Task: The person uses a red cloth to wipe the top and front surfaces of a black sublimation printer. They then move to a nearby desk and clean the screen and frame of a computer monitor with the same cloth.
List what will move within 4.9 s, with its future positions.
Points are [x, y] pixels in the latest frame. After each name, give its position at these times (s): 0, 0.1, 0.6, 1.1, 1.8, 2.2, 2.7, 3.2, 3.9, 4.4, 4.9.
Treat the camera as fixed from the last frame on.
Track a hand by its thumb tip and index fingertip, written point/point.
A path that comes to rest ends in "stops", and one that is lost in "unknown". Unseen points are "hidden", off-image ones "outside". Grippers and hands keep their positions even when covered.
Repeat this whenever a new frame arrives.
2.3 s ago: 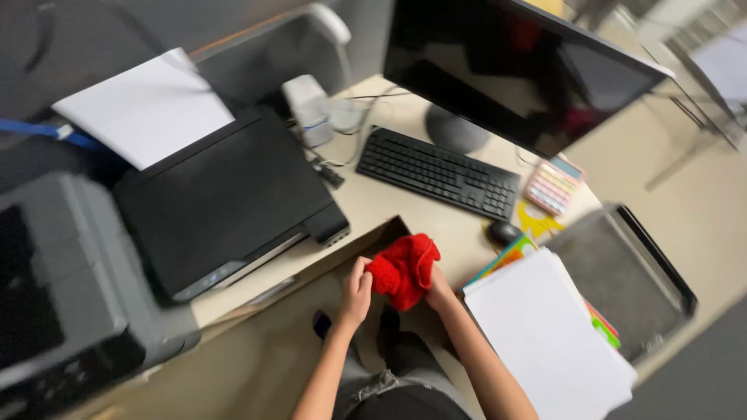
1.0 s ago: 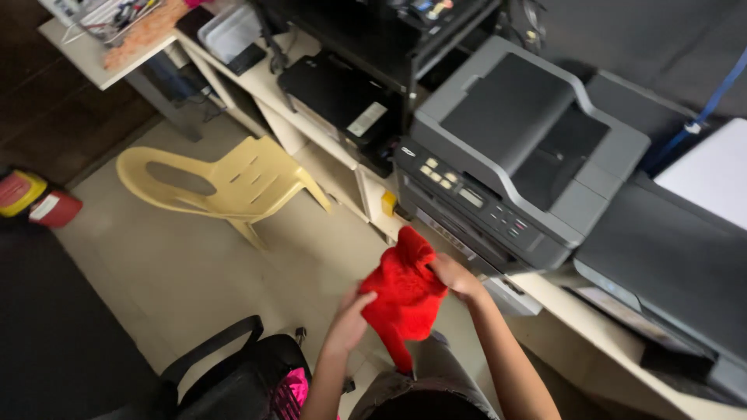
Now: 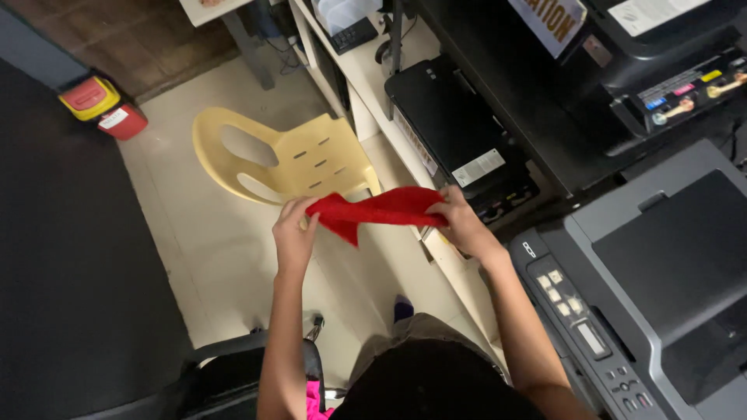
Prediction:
red cloth: [376, 210] [367, 195] [375, 150] [436, 65] [674, 31] [688, 14] [658, 51] [711, 2] outside outside outside
left hand: [320, 215]/[315, 199] [307, 203]/[303, 187] [353, 134]/[359, 137] [422, 77]/[431, 65] [592, 30]/[597, 24] [673, 6]/outside outside outside outside outside outside
right hand: [431, 237]/[424, 213] [423, 204]/[420, 192] [395, 132]/[397, 134] [448, 122]/[439, 113] [674, 25]/[709, 8] outside [636, 48]/outside outside outside outside outside

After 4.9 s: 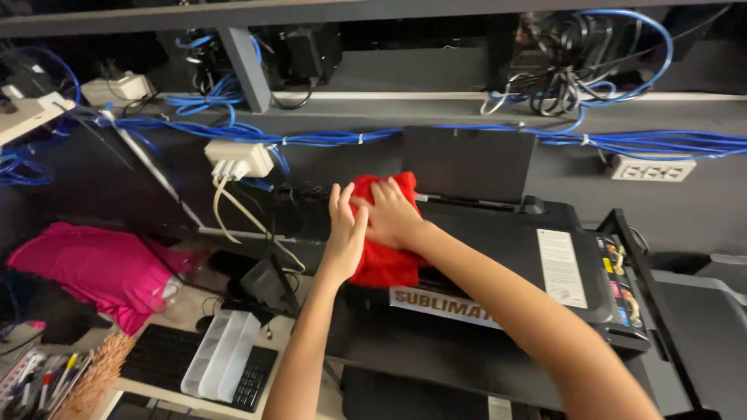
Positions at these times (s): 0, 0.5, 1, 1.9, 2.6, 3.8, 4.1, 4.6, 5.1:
red cloth: [384, 231] [383, 207] [371, 228] [533, 244] [604, 260] [666, 254] [643, 241] [644, 246] [714, 287]
left hand: [361, 209]/[347, 185] [350, 200]/[343, 180] [314, 204]/[325, 189] [378, 223]/[379, 209] [603, 267]/[594, 220] [731, 258]/[697, 232] [728, 259]/[691, 236] [717, 261]/[687, 241] [712, 255]/[682, 237]
right hand: [357, 228]/[353, 196] [356, 199]/[361, 175] [341, 218]/[351, 190] [539, 246]/[543, 243] [583, 266]/[584, 227] [647, 236]/[647, 211] [631, 217]/[635, 195] [620, 223]/[631, 203] [682, 299]/[692, 254]

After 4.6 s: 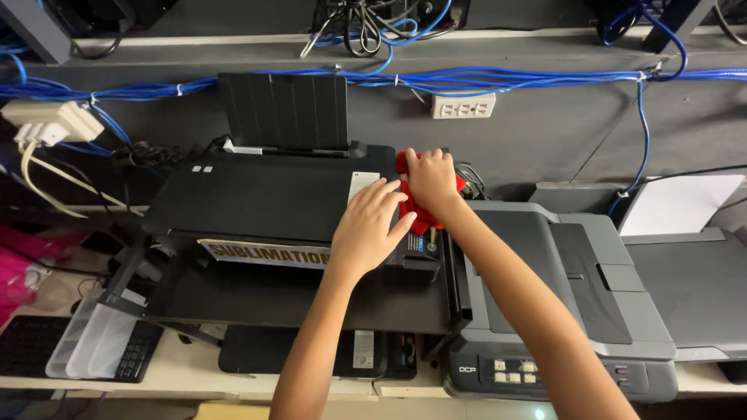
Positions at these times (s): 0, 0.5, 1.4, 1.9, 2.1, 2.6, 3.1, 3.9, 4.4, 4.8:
red cloth: [420, 196] [420, 234] [343, 189] [264, 154] [228, 123] [216, 112] [260, 118] [203, 107] [275, 113] [214, 121]
left hand: [412, 214]/[401, 197] [407, 209]/[396, 194] [304, 186]/[309, 171] [182, 147]/[185, 136] [177, 100]/[189, 99] [173, 92]/[191, 87] [172, 102]/[185, 91] [164, 93]/[198, 89] [175, 99]/[198, 96] [183, 98]/[201, 94]
right hand: [402, 176]/[411, 157] [400, 246]/[406, 208] [334, 208]/[335, 161] [260, 157]/[227, 153] [214, 142]/[197, 141] [219, 135]/[195, 129] [274, 154]/[249, 129] [222, 135]/[176, 114] [301, 143]/[276, 136] [208, 141]/[196, 136]

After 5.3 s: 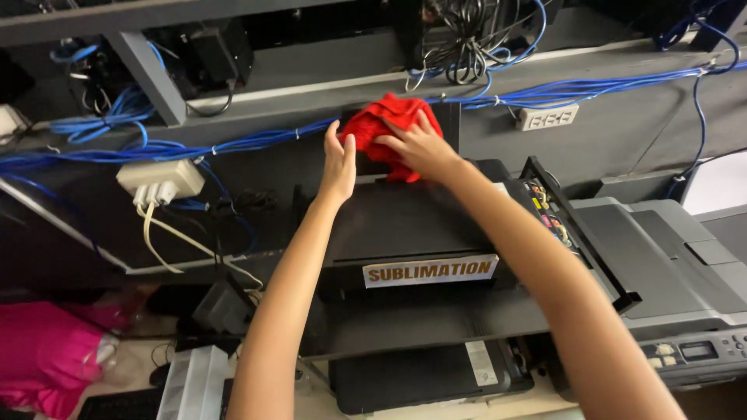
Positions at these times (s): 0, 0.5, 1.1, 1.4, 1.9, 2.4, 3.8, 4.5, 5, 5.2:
red cloth: [393, 134] [428, 155] [324, 277] [323, 272] [495, 273] [423, 271] [507, 327] [449, 299] [408, 321] [492, 320]
printer front flap with SUBLIMATION label: [424, 272] [424, 272] [424, 272] [424, 272] [424, 272] [424, 272] [437, 285] [435, 243] stops
left hand: [350, 137]/[335, 122] [335, 170]/[335, 164] [261, 255]/[265, 243] [298, 260]/[290, 244] [344, 270]/[328, 248] [357, 276]/[338, 252] [421, 310]/[411, 295] [392, 283]/[385, 249] [373, 282]/[364, 254] [367, 282]/[349, 250]
right hand: [403, 157]/[376, 138] [438, 173]/[419, 156] [303, 302]/[298, 284] [316, 306]/[289, 281] [489, 311]/[479, 291] [425, 307]/[397, 291] [528, 361]/[517, 327] [436, 308]/[419, 294] [398, 321]/[385, 308] [482, 320]/[471, 298]

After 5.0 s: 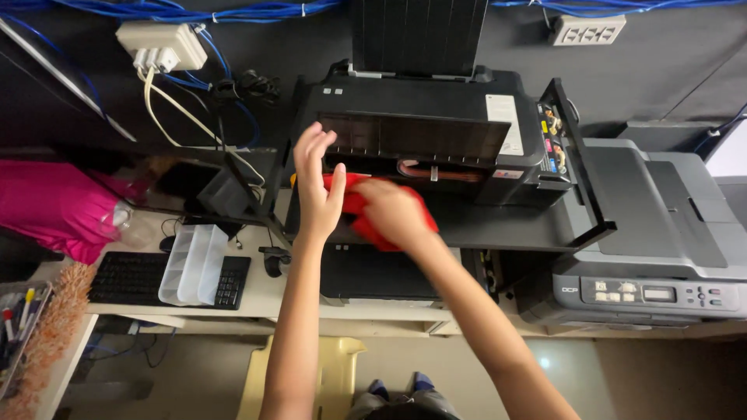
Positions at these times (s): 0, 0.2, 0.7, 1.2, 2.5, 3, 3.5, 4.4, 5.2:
red cloth: [376, 210] [454, 218] [394, 209] [517, 220] [485, 188] [409, 299] [348, 284] stops
printer front flap with SUBLIMATION label: [413, 136] [411, 137] [405, 143] [399, 154] [394, 170] stops
left hand: [343, 166]/[336, 136] [338, 166]/[321, 130] [331, 179]/[309, 142] [312, 199]/[329, 173] [299, 195]/[336, 177] [330, 264]/[360, 265] [332, 289]/[321, 281] [324, 290]/[318, 284] [324, 294]/[321, 287]
right hand: [366, 208]/[355, 195] [444, 217]/[439, 197] [389, 205]/[377, 184] [551, 221]/[553, 192] [488, 218]/[495, 183] [419, 281]/[404, 267] [333, 295]/[325, 273] [324, 297]/[325, 270] [322, 272]/[329, 253]

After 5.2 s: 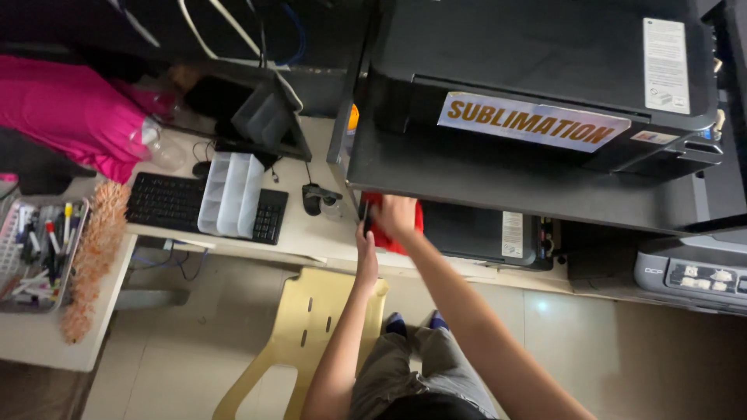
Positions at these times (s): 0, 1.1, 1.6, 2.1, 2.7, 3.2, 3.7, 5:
red cloth: [394, 224] [421, 217] [517, 245] [534, 238] [551, 232] [551, 248] [538, 234] [469, 264]
left hand: [369, 232]/[362, 220] [431, 240]/[410, 217] [528, 250]/[518, 211] [551, 245]/[534, 208] [555, 263]/[558, 221] [550, 263]/[551, 221] [553, 259]/[554, 220] [426, 257]/[426, 248]
right hand: [370, 207]/[379, 187] [410, 230]/[416, 201] [503, 205]/[507, 197] [526, 208]/[529, 202] [545, 206]/[546, 198] [550, 248]/[562, 226] [529, 199]/[528, 193] [493, 251]/[483, 242]

